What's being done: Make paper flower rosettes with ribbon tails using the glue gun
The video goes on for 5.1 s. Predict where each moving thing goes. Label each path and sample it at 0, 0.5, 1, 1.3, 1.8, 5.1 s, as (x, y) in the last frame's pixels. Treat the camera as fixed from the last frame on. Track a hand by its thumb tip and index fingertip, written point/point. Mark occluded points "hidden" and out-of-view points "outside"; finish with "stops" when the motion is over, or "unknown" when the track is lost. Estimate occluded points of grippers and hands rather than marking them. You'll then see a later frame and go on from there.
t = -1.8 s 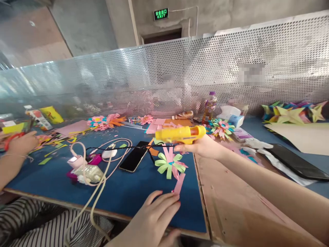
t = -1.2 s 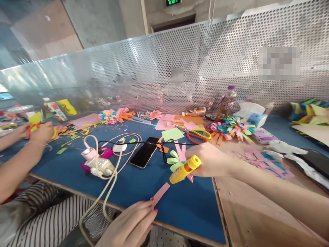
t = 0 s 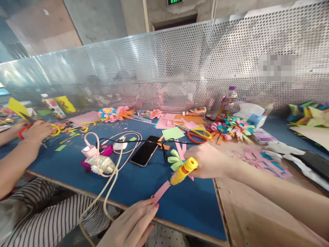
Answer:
yellow hot glue gun: (184, 172) (179, 169) (177, 169) (175, 171) (177, 170) (118, 128)
pink paper ribbon strip: (160, 193) (160, 193) (161, 191) (161, 191) (161, 192) (194, 194)
left hand: (147, 222)/(158, 208) (149, 223)/(159, 208) (156, 222)/(166, 201) stops
right hand: (190, 170)/(196, 167) (186, 168)/(190, 165) (186, 169)/(188, 166) (184, 169)/(186, 166) (185, 169)/(187, 167) (202, 199)/(196, 197)

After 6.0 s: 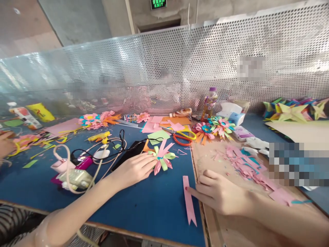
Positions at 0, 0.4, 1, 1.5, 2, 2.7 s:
pink and green paper rosette: (161, 158) (153, 137) (169, 155) (183, 166) (182, 169) (183, 171)
left hand: (151, 167)/(159, 163) (145, 134)/(147, 130) (176, 138)/(180, 136) (181, 155)/(178, 156) (178, 157)/(176, 159) (180, 159)/(178, 158)
right hand: (201, 196)/(187, 190) (198, 160)/(184, 152) (180, 147)/(178, 148) (192, 156)/(191, 161) (190, 158)/(188, 163) (193, 162)/(192, 168)

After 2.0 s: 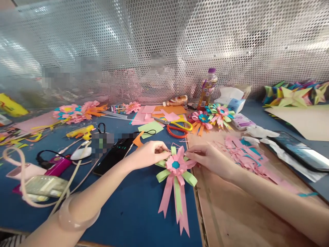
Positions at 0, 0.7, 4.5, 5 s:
right hand: (185, 154)/(183, 159) (188, 159)/(188, 165) (188, 161)/(186, 164) (193, 167)/(183, 164)

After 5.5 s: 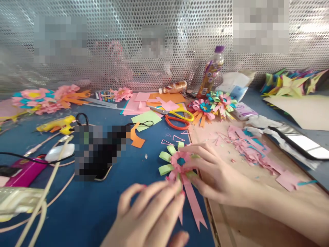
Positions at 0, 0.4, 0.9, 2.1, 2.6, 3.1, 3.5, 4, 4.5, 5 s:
pink paper ribbon strip: (194, 202) (195, 204) (200, 207) (204, 212) (211, 121) (212, 129) (217, 133) (218, 135) (217, 133) (214, 132)
pink and green paper rosette: (180, 163) (181, 165) (184, 169) (186, 172) (191, 146) (195, 154) (197, 158) stops
right hand: (195, 177)/(181, 172) (197, 156)/(193, 148) (188, 172)/(184, 151) (204, 178)/(192, 179) (208, 147)/(201, 150) (209, 150)/(196, 151) (206, 152)/(195, 155) (206, 155)/(201, 161) (206, 156)/(198, 157) unknown

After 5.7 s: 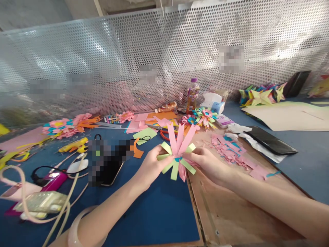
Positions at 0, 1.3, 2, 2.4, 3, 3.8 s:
pink paper ribbon strip: (188, 139) (189, 139) (189, 139) (187, 137) (191, 136) (174, 166)
pink and green paper rosette: (178, 158) (177, 158) (178, 158) (178, 157) (177, 146) (166, 145)
left hand: (175, 155)/(176, 148) (176, 155)/(177, 148) (177, 154)/(177, 149) (176, 154)/(176, 148) (167, 148)/(170, 140) (162, 143)/(162, 137)
right hand: (182, 154)/(185, 163) (182, 153)/(184, 163) (180, 153)/(182, 163) (181, 153)/(182, 159) (186, 152)/(183, 151) (177, 146)/(171, 147)

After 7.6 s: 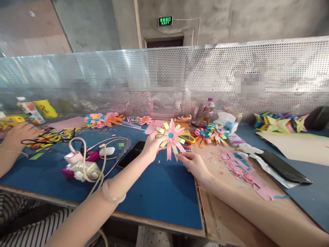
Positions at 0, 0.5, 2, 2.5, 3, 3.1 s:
pink paper ribbon strip: (180, 147) (177, 150) (187, 159) (189, 162) (184, 152) (179, 155)
pink and green paper rosette: (171, 136) (170, 136) (178, 144) (181, 146) (173, 137) (170, 138)
left hand: (169, 137)/(167, 132) (169, 136)/(167, 132) (175, 145)/(173, 136) (178, 147)/(176, 140) (171, 139)/(170, 133) (168, 140)/(168, 135)
right hand: (177, 154)/(179, 162) (186, 148)/(183, 155) (191, 144)/(181, 149) (185, 149)/(184, 154) (194, 139)/(186, 140) (193, 139)/(188, 139)

